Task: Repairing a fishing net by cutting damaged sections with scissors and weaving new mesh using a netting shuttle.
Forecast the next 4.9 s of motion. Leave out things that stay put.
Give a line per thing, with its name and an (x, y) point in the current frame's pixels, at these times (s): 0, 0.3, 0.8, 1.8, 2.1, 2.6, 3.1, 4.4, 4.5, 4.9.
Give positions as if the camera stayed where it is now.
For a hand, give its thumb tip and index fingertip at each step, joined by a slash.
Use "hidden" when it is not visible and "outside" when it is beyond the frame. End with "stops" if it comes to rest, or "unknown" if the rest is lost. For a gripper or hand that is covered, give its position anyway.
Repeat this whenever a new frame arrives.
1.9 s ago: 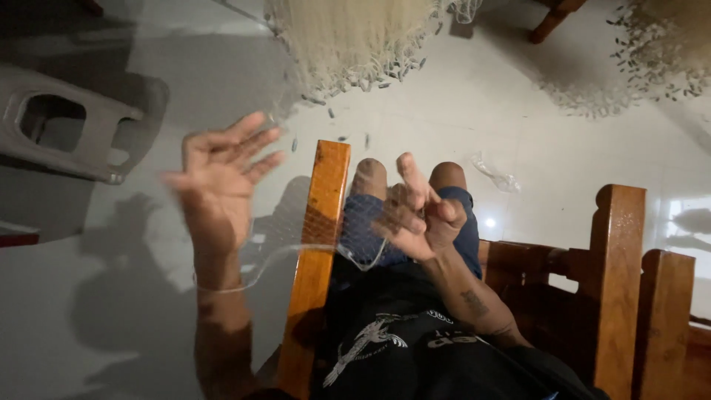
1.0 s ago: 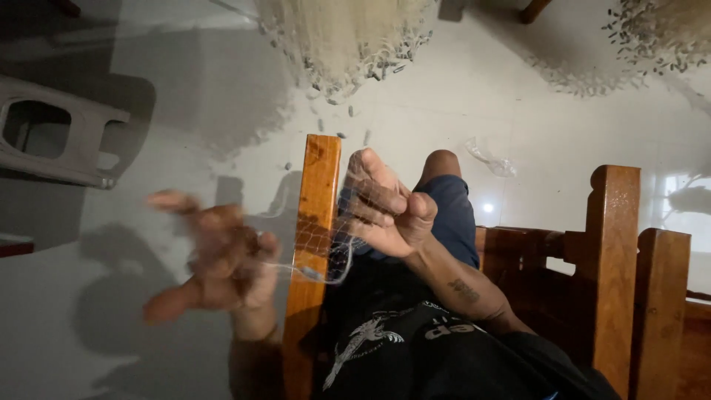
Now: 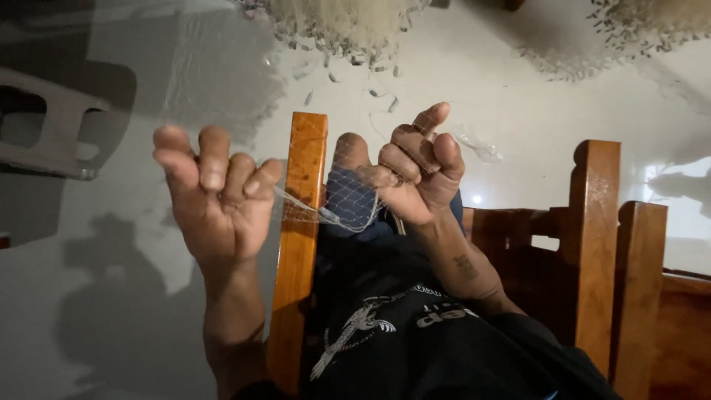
translucent fishing net with weights: (300, 189) (300, 183) (317, 183) (244, 107) (255, 75) (241, 75) (233, 73) (258, 83) (253, 83) (249, 87)
blue netting shuttle: hidden hidden hidden hidden hidden (438, 117) outside (304, 97) (290, 111) (326, 187)
left hand: (166, 163)/(173, 141) (180, 149)/(188, 126) (227, 125)/(258, 104) (198, 117)/(213, 134) (216, 101)/(228, 120) (233, 112)/(225, 129) (268, 118)/(250, 147) (283, 152)/(242, 172) (282, 147)/(263, 172) (285, 136)/(256, 156)
right hand: (448, 139)/(444, 112) (453, 142)/(451, 114) (442, 159)/(438, 126) (372, 193)/(355, 158) (556, 322)/(524, 364) (420, 84)/(466, 143) outside/(307, 14) (310, 178)/(296, 191) (319, 172)/(285, 196) (350, 244)/(336, 229)

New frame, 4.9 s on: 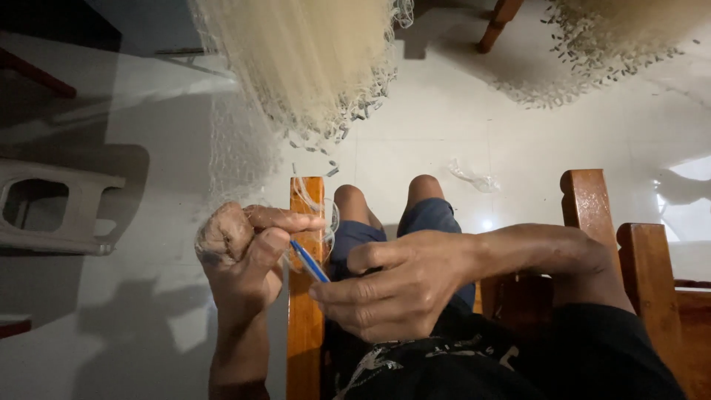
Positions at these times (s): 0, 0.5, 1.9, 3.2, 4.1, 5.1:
translucent fishing net with weights: (244, 194) (238, 190) (237, 206) (235, 201) (249, 180) (258, 182)
blue netting shuttle: (318, 273) hidden (372, 272) (322, 313) (325, 314) (375, 375)
left hand: (279, 230)/(255, 251) (272, 214)/(244, 257) (253, 238)/(232, 280) (236, 244)/(246, 261) (278, 209)/(253, 237) (277, 208)/(257, 227)
right hand: (343, 326)/(331, 310) (383, 274)/(420, 295) (318, 277)/(310, 269) (306, 284)/(283, 268) (301, 270)/(294, 254) (334, 338)/(331, 316)

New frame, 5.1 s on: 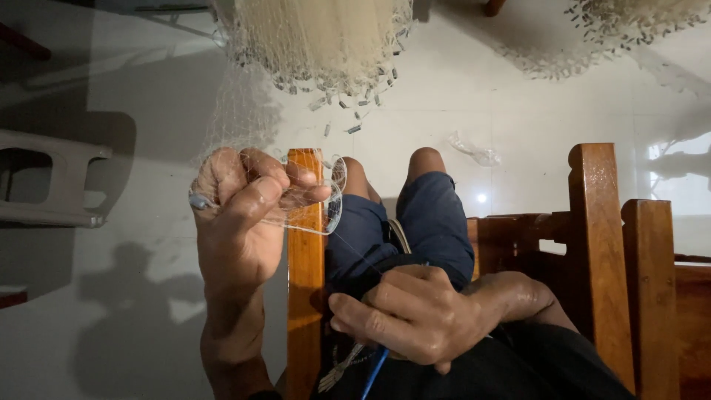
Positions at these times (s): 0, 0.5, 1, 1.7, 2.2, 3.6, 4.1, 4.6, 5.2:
translucent fishing net with weights: (250, 156) (245, 153) (238, 156) (244, 170) (245, 172) (222, 151) (236, 134) (240, 129) (253, 150)
blue netting shuttle: (380, 361) (384, 371) (375, 289) (334, 196) (303, 213) (242, 189) (221, 231) (265, 250) (308, 269)
left hand: (272, 185)/(251, 206) (271, 184)/(253, 201) (268, 190)/(272, 198) (277, 227)/(233, 244) (290, 227)/(224, 228) (226, 195)/(237, 178) (265, 153)/(220, 174) (261, 174)/(211, 171) (262, 222)/(227, 193)
right hand: (337, 323)/(333, 300) (357, 355)/(338, 316) (380, 313)/(360, 263) (349, 202)/(344, 181) (320, 199)/(320, 205) (254, 195)/(238, 156) (196, 278)/(195, 274) (309, 279)/(322, 226) (297, 261)/(305, 171)

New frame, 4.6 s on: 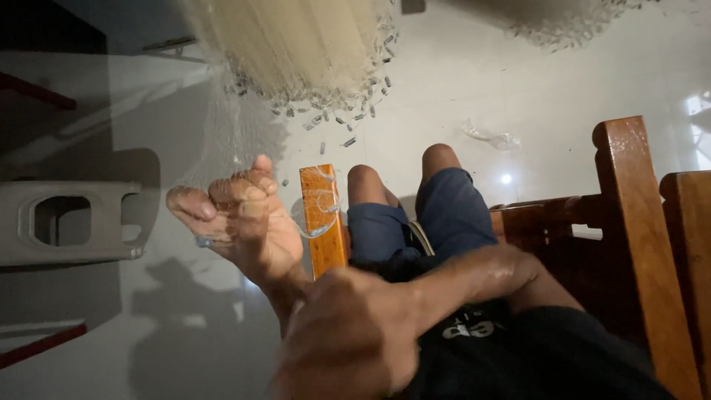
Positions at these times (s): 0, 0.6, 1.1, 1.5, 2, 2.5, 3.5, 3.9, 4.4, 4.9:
translucent fishing net with weights: (233, 172) (247, 193) (245, 201) (251, 196) (249, 191) (248, 190) (257, 197) (255, 190) (322, 124) (395, 85)
blue netting shuttle: (269, 293) (316, 303) (338, 284) (336, 269) (389, 277) (408, 331) (352, 298) (368, 277) (426, 221) (468, 220)
left hand: (258, 214)/(212, 216) (265, 262)/(226, 240) (258, 256)/(239, 251) (241, 252)/(269, 230) (282, 232)/(232, 237) (275, 230)/(231, 237) (251, 252)/(265, 243) (298, 226)/(264, 254) (368, 167)/(320, 186) (434, 139)/(385, 132)
right hand: (325, 302)/(333, 246) (304, 296)/(301, 205) (325, 269)/(309, 210) (344, 274)/(342, 248) (399, 282)/(410, 261) outside/(480, 399) (336, 296)/(320, 227) (350, 262)/(319, 195) (410, 191)/(396, 134) (467, 204)/(505, 129)

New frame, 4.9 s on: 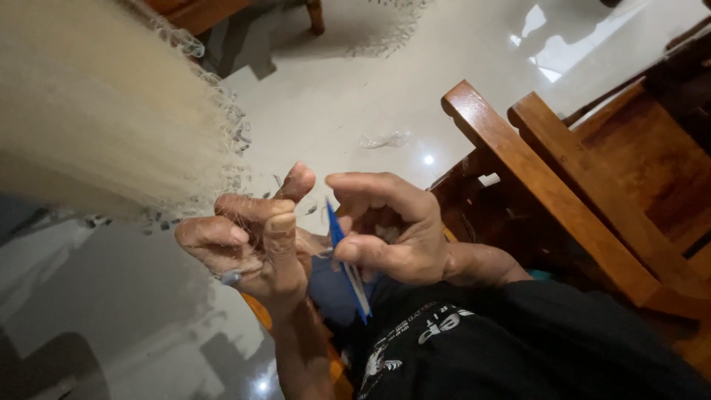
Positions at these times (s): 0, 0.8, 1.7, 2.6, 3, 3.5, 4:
translucent fishing net with weights: (222, 194) (257, 189) (291, 174) (278, 182) (263, 185) (253, 205) (255, 217)
blue netting shuttle: (348, 263) (400, 277) (418, 209) (400, 246) (379, 187) (431, 232) (419, 224)
left hand: (282, 217)/(239, 234) (311, 222)/(281, 230) (340, 188)/(293, 223) (328, 199)/(287, 222) (312, 211)/(275, 231) (322, 228)/(278, 253) (324, 225)/(283, 258)
right hand: (341, 251)/(333, 178) (370, 251)/(324, 187) (415, 186)/(402, 152) (388, 239)/(364, 169) (359, 205)/(383, 142) (455, 242)/(441, 227) (404, 226)/(400, 190)

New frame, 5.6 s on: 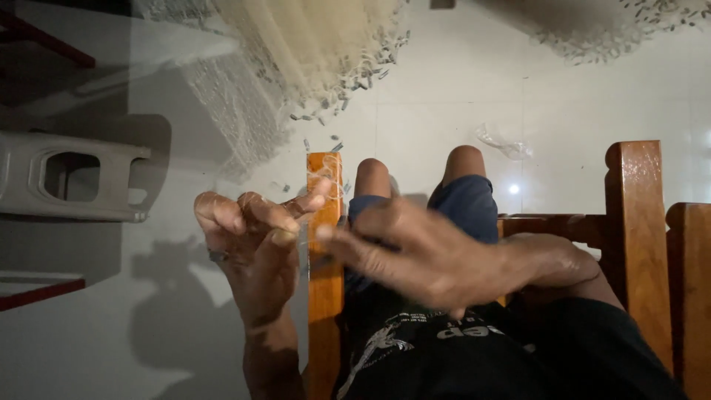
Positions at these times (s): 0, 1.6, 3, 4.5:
translucent fishing net with weights: (250, 178) (281, 143) (313, 137) (325, 142)
blue netting shuttle: hidden (287, 231) (416, 229) (428, 285)
left hand: (289, 231)/(244, 231) (320, 188)/(312, 205) (354, 187)/(332, 199) (334, 214)/(349, 206)
right hand: (343, 243)/(336, 272) (296, 194)/(293, 213) (407, 230)/(396, 185) (431, 244)/(422, 237)

